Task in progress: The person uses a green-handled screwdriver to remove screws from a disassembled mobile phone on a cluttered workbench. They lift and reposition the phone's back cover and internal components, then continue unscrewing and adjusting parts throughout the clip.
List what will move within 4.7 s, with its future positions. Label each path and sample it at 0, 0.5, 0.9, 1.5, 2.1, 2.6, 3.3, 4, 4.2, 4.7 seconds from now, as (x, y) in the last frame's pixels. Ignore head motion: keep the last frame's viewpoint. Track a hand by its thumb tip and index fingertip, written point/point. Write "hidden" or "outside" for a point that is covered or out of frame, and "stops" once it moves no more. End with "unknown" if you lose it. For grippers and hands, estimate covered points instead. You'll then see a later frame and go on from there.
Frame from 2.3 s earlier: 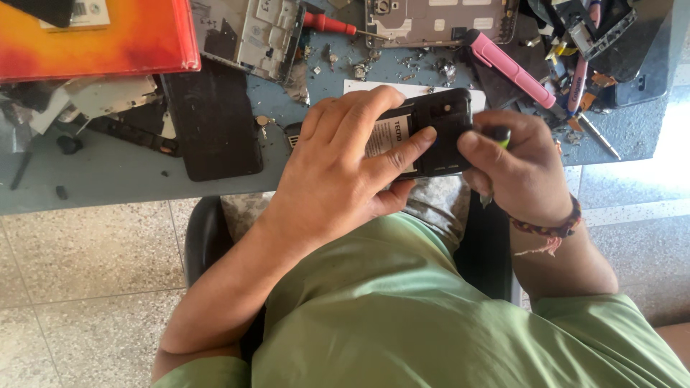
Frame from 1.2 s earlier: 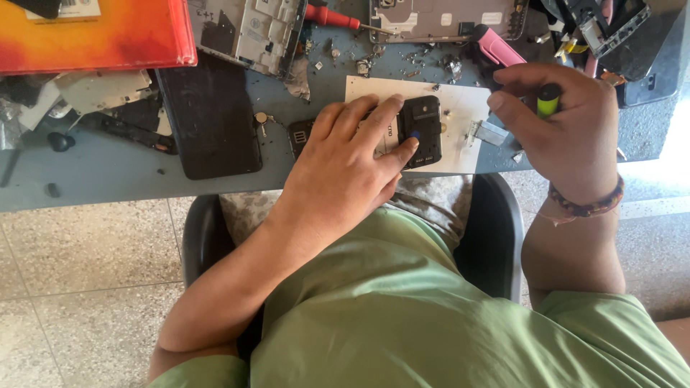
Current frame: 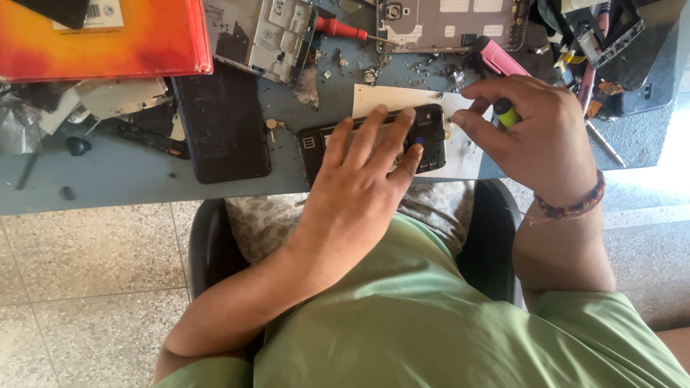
green-handled screwdriver: (509, 117) (552, 99) (564, 93) (505, 67) (490, 46) (487, 25) (494, 21) (516, 88) (514, 119) (504, 147)
pink pen-shaped tool: (505, 64) (516, 71) (525, 62) (565, 38) stops
small black phone component: (469, 40) (469, 40) (469, 40) (469, 40) hidden hidden hidden hidden hidden (456, 142)
right hand: (461, 118)/(473, 94) (509, 102)/(529, 68) (536, 85)/(545, 66) (486, 52)/(488, 32) (465, 44)/(473, 36) (466, 39)/(475, 15) (480, 38)/(486, 8) (483, 92)/(487, 79) (482, 128)/(479, 113) (463, 147)/(468, 131)

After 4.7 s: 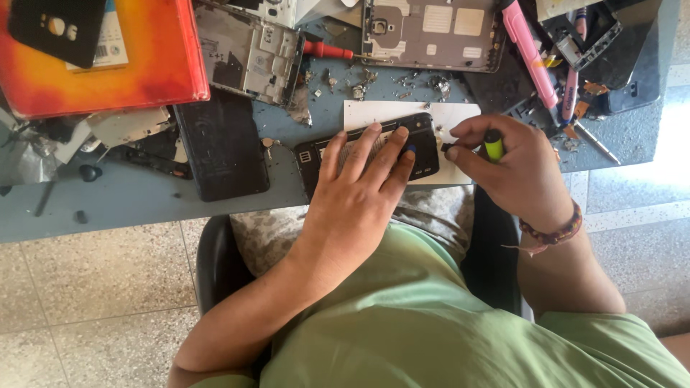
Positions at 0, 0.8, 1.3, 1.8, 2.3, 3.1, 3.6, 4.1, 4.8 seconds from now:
green-handled screwdriver: (494, 150) (476, 128) (499, 148) (445, 189) (474, 182) (555, 147) (496, 68) (471, 65) (500, 85)
small black phone component: (447, 148) (432, 138) hidden hidden hidden hidden hidden hidden hidden
left hand: (391, 188)/(405, 153) (391, 189)/(405, 153) (392, 189)/(405, 153) (394, 186)/(404, 152) (392, 188)/(404, 154) outside unknown
right hand: (454, 152)/(458, 137) (436, 143)/(453, 125) (465, 142)/(465, 128) (424, 178)/(427, 150) (441, 173)/(437, 144) (632, 91)/(578, 118) (494, 75)/(522, 54) (471, 72)/(495, 58) (506, 88)/(534, 69)

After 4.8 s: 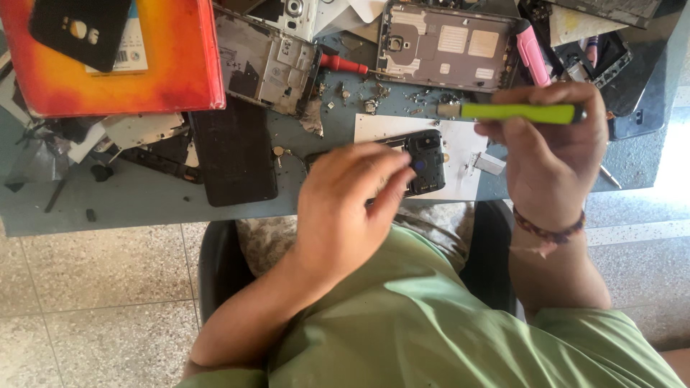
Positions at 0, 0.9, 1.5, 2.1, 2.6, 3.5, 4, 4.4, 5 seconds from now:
green-handled screwdriver: (509, 112) (527, 174) (523, 179) (533, 176) (478, 142) (453, 145) (459, 128) (449, 131) (458, 141)
left hand: (412, 177)/(406, 160) (418, 189)/(419, 174) (415, 193)/(417, 181) (413, 189)/(408, 152) (425, 202)/(417, 158) stops
right hand: (515, 116)/(543, 99) (538, 184)/(560, 160) (532, 191)/(556, 165) (540, 185)/(565, 160) (486, 143)/(498, 124) (446, 159)/(452, 144) (437, 146)/(454, 117) (436, 148)/(442, 112) (438, 155)/(450, 131)

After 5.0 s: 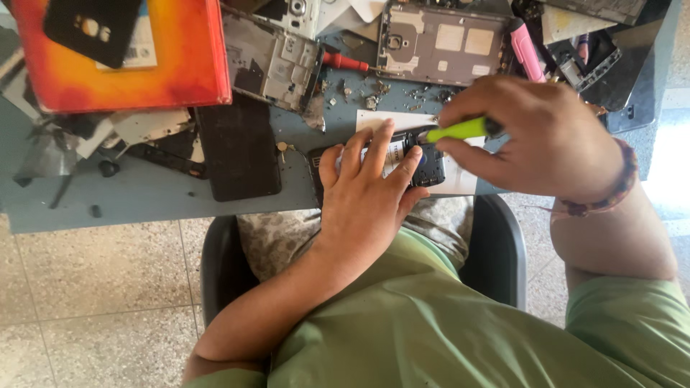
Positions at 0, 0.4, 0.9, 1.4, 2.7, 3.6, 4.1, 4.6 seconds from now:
black phone with exposed battery: (376, 166) (376, 165) (378, 163) (378, 164) (401, 172) stops
green-handled screwdriver: (458, 130) (512, 79) (509, 89) (480, 104) (494, 121) (485, 123) (492, 123) (511, 118)
left hand: (423, 193)/(415, 149) (423, 194)/(416, 150) (425, 194)/(418, 150) (424, 194)/(418, 150) (370, 118)/(366, 124) (370, 118)/(368, 126) (366, 103)/(367, 107) (396, 81)/(397, 74)
right hand: (439, 145)/(450, 121) (495, 93)/(540, 45) (494, 92)/(535, 63) (465, 107)/(503, 78) (483, 122)/(520, 99) (475, 124)/(506, 107) (482, 125)/(513, 109) (499, 116)/(536, 94)

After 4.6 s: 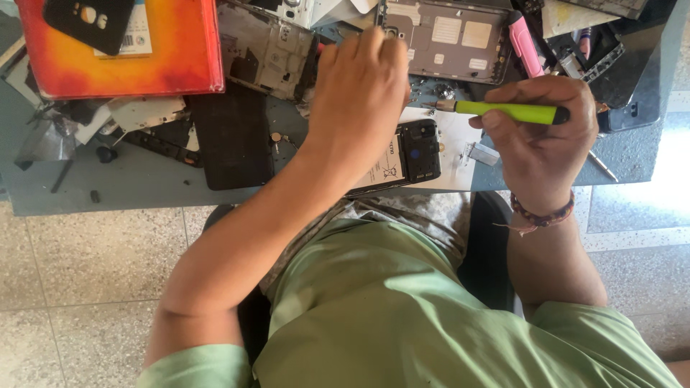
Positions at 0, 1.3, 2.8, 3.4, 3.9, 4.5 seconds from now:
green-handled screwdriver: (501, 111) (502, 81) (512, 80) (523, 101) (515, 97) (471, 65)
left hand: (387, 73)/(389, 65) (389, 113)/(390, 98) (399, 121)/(401, 102) (409, 79)/(410, 85) (421, 74)/(418, 75) (406, 93)/(404, 85)
right hand: (489, 109)/(527, 87) (493, 79)/(528, 63) (507, 78)/(554, 57) (536, 73)/(580, 37) (529, 71)/(569, 33) (452, 67)/(453, 31)

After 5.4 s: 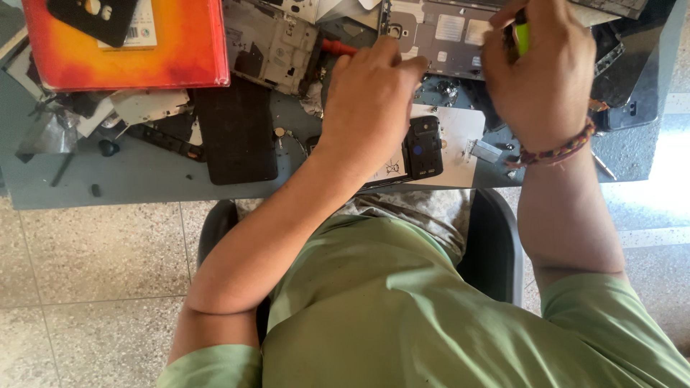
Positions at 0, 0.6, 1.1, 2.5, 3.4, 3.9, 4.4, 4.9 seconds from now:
green-handled screwdriver: (522, 38) (489, 54) (486, 59) (541, 60) (496, 45) (499, 44) (505, 77) (507, 94)
left hand: (407, 82)/(421, 62) (410, 89)/(413, 45) (413, 91)/(423, 54) (410, 113)/(408, 53) (405, 148)/(399, 100) (397, 131)/(394, 95) (405, 115)/(400, 85) (411, 120)/(413, 103)
right hand: (505, 34)/(507, 22) (470, 54)/(468, 24) (454, 58)/(462, 24) (553, 23)/outside (478, 48)/(530, 32) (486, 48)/(538, 31) (493, 84)/(554, 57) (491, 102)/(554, 78)

